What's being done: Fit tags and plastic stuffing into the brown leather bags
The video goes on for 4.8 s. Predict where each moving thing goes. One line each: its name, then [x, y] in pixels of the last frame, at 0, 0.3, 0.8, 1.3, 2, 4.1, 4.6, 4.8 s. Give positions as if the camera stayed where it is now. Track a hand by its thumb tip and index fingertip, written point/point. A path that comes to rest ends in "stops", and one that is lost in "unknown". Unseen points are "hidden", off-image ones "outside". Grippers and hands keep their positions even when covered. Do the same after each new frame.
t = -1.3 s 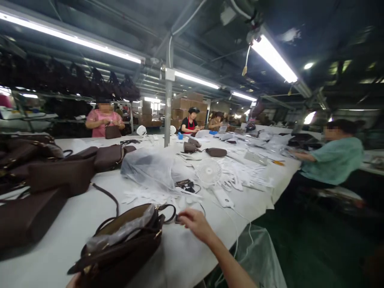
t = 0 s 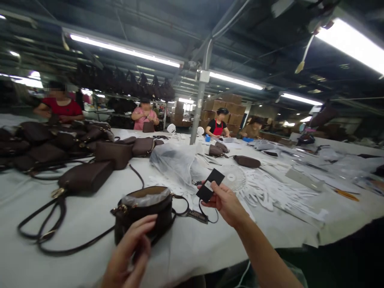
brown leather bag: [145, 214] [141, 222] [141, 222] [139, 221] [128, 226] [131, 232] [129, 229] [134, 227]
black hang tag: [210, 186] [189, 217] outside outside hidden hidden hidden hidden
left hand: [156, 250]/[158, 222] [161, 264]/[166, 261] outside [108, 227]/[122, 220] [98, 225]/[103, 220] [102, 227]/[108, 226] [109, 226]/[111, 210] [113, 218]/[115, 209]
right hand: [209, 181]/[202, 184] [189, 215]/[180, 211] outside/[132, 269] [139, 254]/[142, 259] [122, 286]/[117, 277] [114, 227]/[122, 227] unknown

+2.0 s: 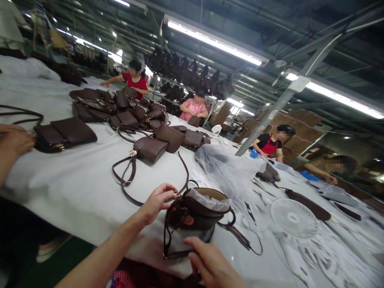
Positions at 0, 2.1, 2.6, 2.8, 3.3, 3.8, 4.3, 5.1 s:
brown leather bag: [199, 211] [190, 214] [190, 211] [193, 211] [191, 207] stops
left hand: [176, 197]/[176, 193] [172, 197]/[175, 198] [176, 198]/[179, 187] [178, 194]/[181, 187] [167, 195]/[171, 188] [174, 191]/[172, 183] [176, 187]/[176, 187] [178, 187]/[177, 187]
right hand: [191, 258]/[184, 246] [177, 202]/[182, 204] unknown

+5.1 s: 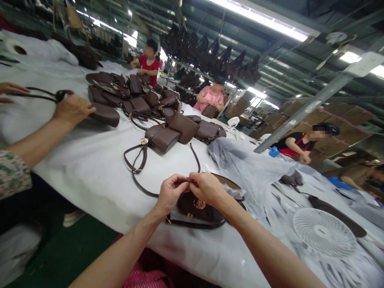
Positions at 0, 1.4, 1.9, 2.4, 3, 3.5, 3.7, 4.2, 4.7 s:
brown leather bag: [205, 204] [206, 203] [207, 203] [207, 204] [207, 204] [208, 204] [207, 203] [209, 203] [218, 201]
black hang tag: hidden [191, 211] [195, 210] [194, 211] [192, 209] [194, 207] [193, 208] [193, 203] [187, 200]
left hand: [190, 183]/[188, 182] [188, 179]/[188, 182] [189, 180]/[188, 181] [187, 181]/[189, 185] [185, 183]/[190, 185] [187, 180]/[188, 181] [186, 180]/[187, 184] [185, 180]/[183, 179] [179, 183]/[178, 181]
right hand: [191, 184]/[190, 186] [187, 177]/[189, 183] [189, 176]/[190, 179] [185, 180]/[188, 181] [184, 181]/[188, 182] [190, 177]/[189, 179] [189, 177]/[189, 179] [191, 180]/[191, 182] [183, 207]/[181, 203]

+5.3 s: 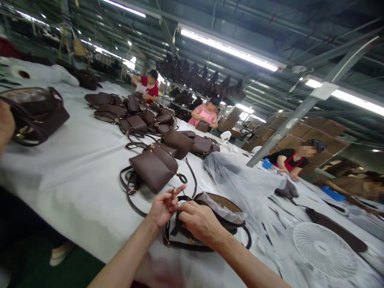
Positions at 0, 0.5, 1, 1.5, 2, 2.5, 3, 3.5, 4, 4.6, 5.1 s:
brown leather bag: [215, 219] [207, 222] [209, 218] [208, 223] [216, 220] [214, 221] [240, 250] [225, 234] [227, 230] [207, 226] [209, 224]
black hang tag: [178, 224] [171, 193] [173, 194] [157, 204] [179, 232] stops
left hand: [174, 197]/[174, 194] [169, 191]/[169, 191] [172, 196]/[174, 193] [150, 203]/[144, 208] [160, 224]/[176, 223] [159, 252]/[159, 264] [223, 204]/[223, 200] [207, 199]/[207, 195] [237, 177]/[234, 178] [182, 142]/[186, 146] [217, 171]/[204, 169]
right hand: [181, 219]/[181, 222] [181, 193]/[177, 195] [176, 197]/[176, 201] [202, 202]/[200, 189] [202, 233]/[199, 239] [174, 243]/[172, 231] [316, 205]/[309, 215] [281, 181]/[291, 187] [266, 164]/[271, 170] [243, 193]/[237, 197] [237, 172]/[234, 175]

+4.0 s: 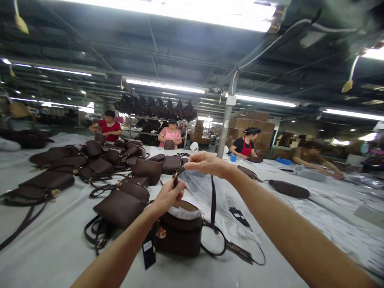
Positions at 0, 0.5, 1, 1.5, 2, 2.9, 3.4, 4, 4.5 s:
brown leather bag: [178, 230] [174, 238] [172, 235] [174, 239] [174, 236] [178, 234] [180, 230] [183, 227] [179, 228]
left hand: [181, 183]/[182, 186] [140, 172]/[142, 175] [166, 186]/[159, 188] [163, 172]/[162, 182] [170, 178]/[168, 178] [188, 207]/[183, 207] [186, 201]/[177, 203] [184, 196]/[178, 200] [183, 195]/[175, 198]
right hand: [185, 168]/[194, 170] [193, 195]/[193, 200] [185, 179]/[186, 183] [173, 197]/[168, 195] [189, 190]/[190, 196] [184, 193]/[177, 188] [215, 204]/[215, 211] [223, 223]/[224, 220] [221, 227]/[220, 220]

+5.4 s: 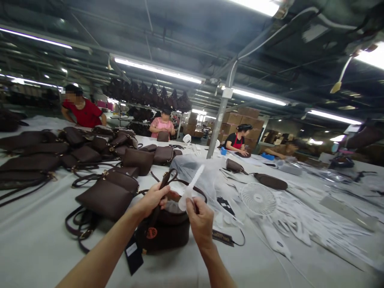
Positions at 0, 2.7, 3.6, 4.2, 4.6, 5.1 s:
white paper strip: [191, 188] [166, 182] [168, 182] [173, 190] stops
right hand: [189, 200]/[190, 212] [165, 190]/[167, 195] [170, 184]/[169, 189] [170, 185]/[172, 194] [175, 187]/[175, 195] [175, 182]/[178, 183]

